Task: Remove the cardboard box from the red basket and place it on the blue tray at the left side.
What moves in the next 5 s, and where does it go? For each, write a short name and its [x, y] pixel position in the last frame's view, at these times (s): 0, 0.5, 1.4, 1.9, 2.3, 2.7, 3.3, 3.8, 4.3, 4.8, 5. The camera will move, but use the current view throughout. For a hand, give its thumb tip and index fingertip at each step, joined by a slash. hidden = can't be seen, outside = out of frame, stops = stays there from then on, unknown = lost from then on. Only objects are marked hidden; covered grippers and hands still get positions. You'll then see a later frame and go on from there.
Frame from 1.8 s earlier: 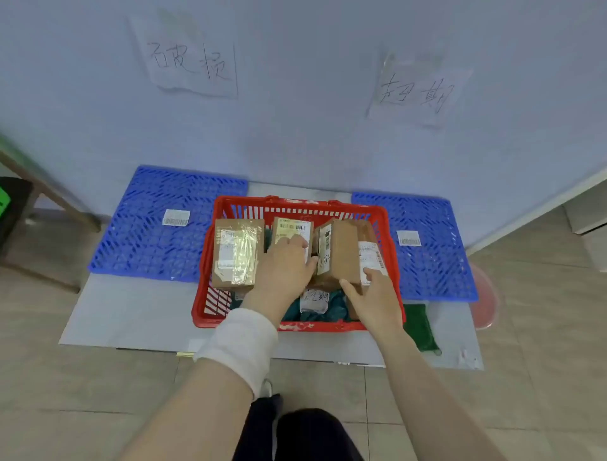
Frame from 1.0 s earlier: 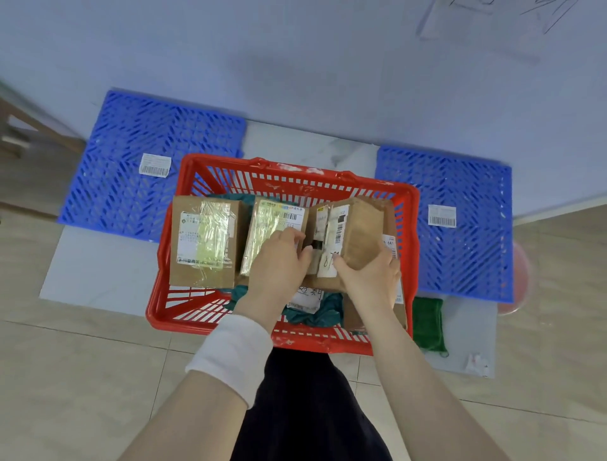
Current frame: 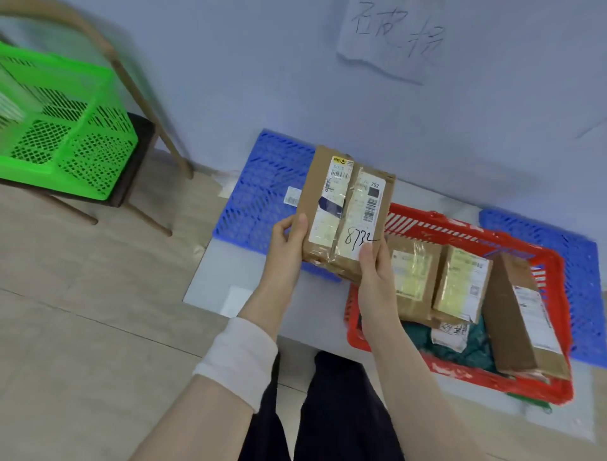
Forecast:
cardboard box marked 8732: [345, 213] [297, 180] [279, 151] [273, 138] stops
small box with yellow tape and QR label: [462, 284] [462, 284] [462, 284] [462, 284] [462, 284] [462, 284] [462, 280] [448, 284] [488, 265] [379, 179] [329, 171]
left hand: [302, 215]/[304, 220] [266, 175]/[272, 181] [256, 144]/[255, 144] [274, 143]/[270, 134] [345, 188]/[345, 171] [431, 272]/[432, 251] [459, 284]/[448, 262] [449, 291]/[425, 272] [486, 278]/[467, 255] [353, 188]/[347, 173] [304, 180]/[301, 165]
right hand: [364, 242]/[370, 220] [288, 196]/[315, 175] [269, 159]/[288, 148] [291, 163]/[313, 147] [365, 209]/[381, 188] [458, 290]/[475, 271] [474, 309]/[479, 300] [464, 301]/[458, 291] [514, 282]/[512, 265] [385, 200]/[387, 186] [334, 188]/[341, 178]

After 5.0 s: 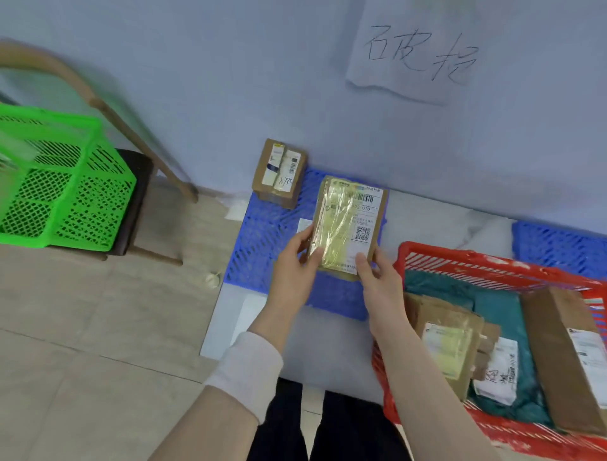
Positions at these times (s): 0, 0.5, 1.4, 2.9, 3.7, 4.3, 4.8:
small box with yellow tape and QR label: [347, 226] [323, 199] [321, 174] stops
cardboard box with yellow-taped label: [444, 347] [444, 347] hidden [442, 351] [452, 279] [367, 185] [367, 191]
left hand: [320, 246]/[315, 225] [304, 206]/[300, 207] [305, 187]/[309, 197] [429, 347]/[409, 324] [433, 304]/[413, 272] [340, 206]/[334, 193] [345, 208]/[340, 197]
right hand: [356, 251]/[361, 233] [327, 218]/[334, 210] [330, 188]/[335, 184] [471, 371]/[479, 349] [482, 307]/[491, 281] [382, 215]/[389, 204] [374, 223]/[381, 217]

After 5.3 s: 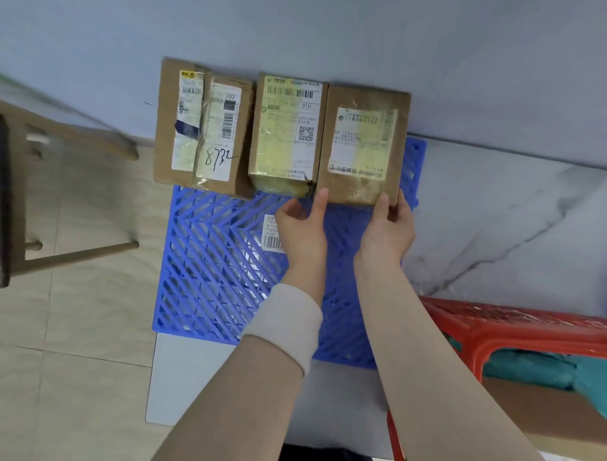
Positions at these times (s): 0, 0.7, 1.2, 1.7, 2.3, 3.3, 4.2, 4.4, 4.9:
cardboard box with split top seam: [550, 418] [550, 418] [550, 418] [507, 444] outside outside [215, 265] [219, 251] [211, 252]
left hand: [325, 189]/[303, 200] [367, 289]/[344, 265] outside outside/[462, 447] outside outside [155, 310]/[157, 292] [164, 284]/[160, 266] [158, 292]/[134, 271]
right hand: [382, 199]/[395, 190] [442, 322]/[476, 270] outside outside outside unknown

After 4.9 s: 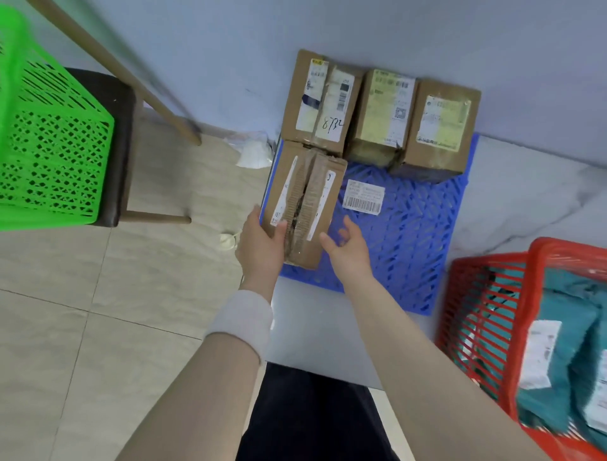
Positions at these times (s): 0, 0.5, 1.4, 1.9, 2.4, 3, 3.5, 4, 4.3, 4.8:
long cardboard box with white label: outside outside outside outside outside outside [535, 292] [371, 244] [362, 224] [359, 222]
left hand: [282, 219]/[258, 204] [504, 323]/[485, 274] outside outside outside outside [556, 404]/[507, 354] [358, 280]/[346, 271] [347, 264]/[332, 246] [339, 265]/[329, 257]
right hand: [321, 232]/[346, 215] [538, 355]/[552, 312] outside outside outside outside [597, 403]/[573, 352] [380, 287]/[387, 274] [363, 269]/[370, 253] [362, 269]/[378, 258]

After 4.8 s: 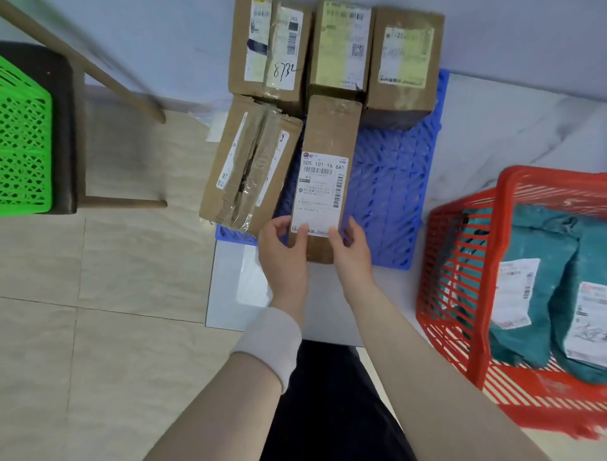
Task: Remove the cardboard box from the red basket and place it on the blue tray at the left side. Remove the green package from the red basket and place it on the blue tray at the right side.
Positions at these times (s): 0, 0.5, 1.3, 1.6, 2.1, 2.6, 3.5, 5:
narrow green package with handwritten label: [585, 304] [585, 304] [585, 304] [592, 296] outside outside outside outside
left hand: [304, 224]/[293, 217] [483, 262]/[468, 244] outside/[583, 309] [597, 315]/[556, 299] outside/[601, 318] outside outside outside
right hand: [330, 227]/[349, 215] [513, 305]/[533, 273] outside outside outside outside outside outside

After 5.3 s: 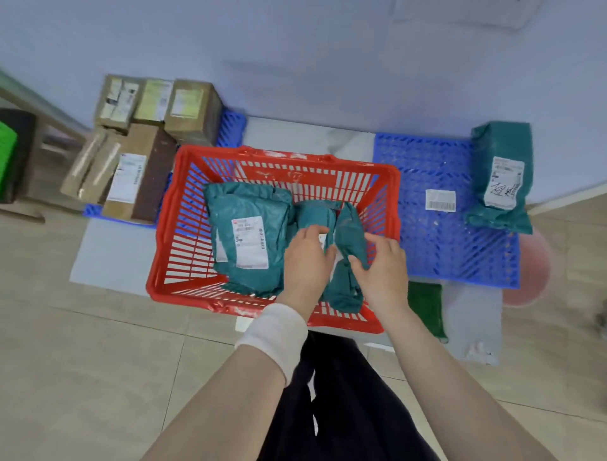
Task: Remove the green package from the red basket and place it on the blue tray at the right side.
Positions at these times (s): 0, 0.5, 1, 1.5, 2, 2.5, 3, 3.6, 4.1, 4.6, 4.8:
wide green package with printed label: [249, 241] [252, 243] [262, 246] [285, 224] [456, 208] [476, 170] [455, 165] stops
left hand: [331, 242]/[323, 226] [230, 247]/[222, 242] [242, 245]/[235, 244] [258, 229]/[255, 233] [440, 213]/[428, 214] [461, 175]/[457, 178] [442, 173]/[435, 177] [445, 169]/[420, 167] [430, 197]/[421, 185] [312, 235]/[314, 216] [282, 237]/[282, 219]
right hand: [352, 255]/[368, 234] [255, 262]/[282, 256] [261, 245]/[282, 244] [290, 231]/[294, 230] [481, 214]/[485, 214] [503, 173]/[504, 180] [479, 167]/[493, 171] [488, 167]/[505, 170] [455, 199]/[474, 196] [337, 246]/[353, 227] [306, 252]/[324, 232]

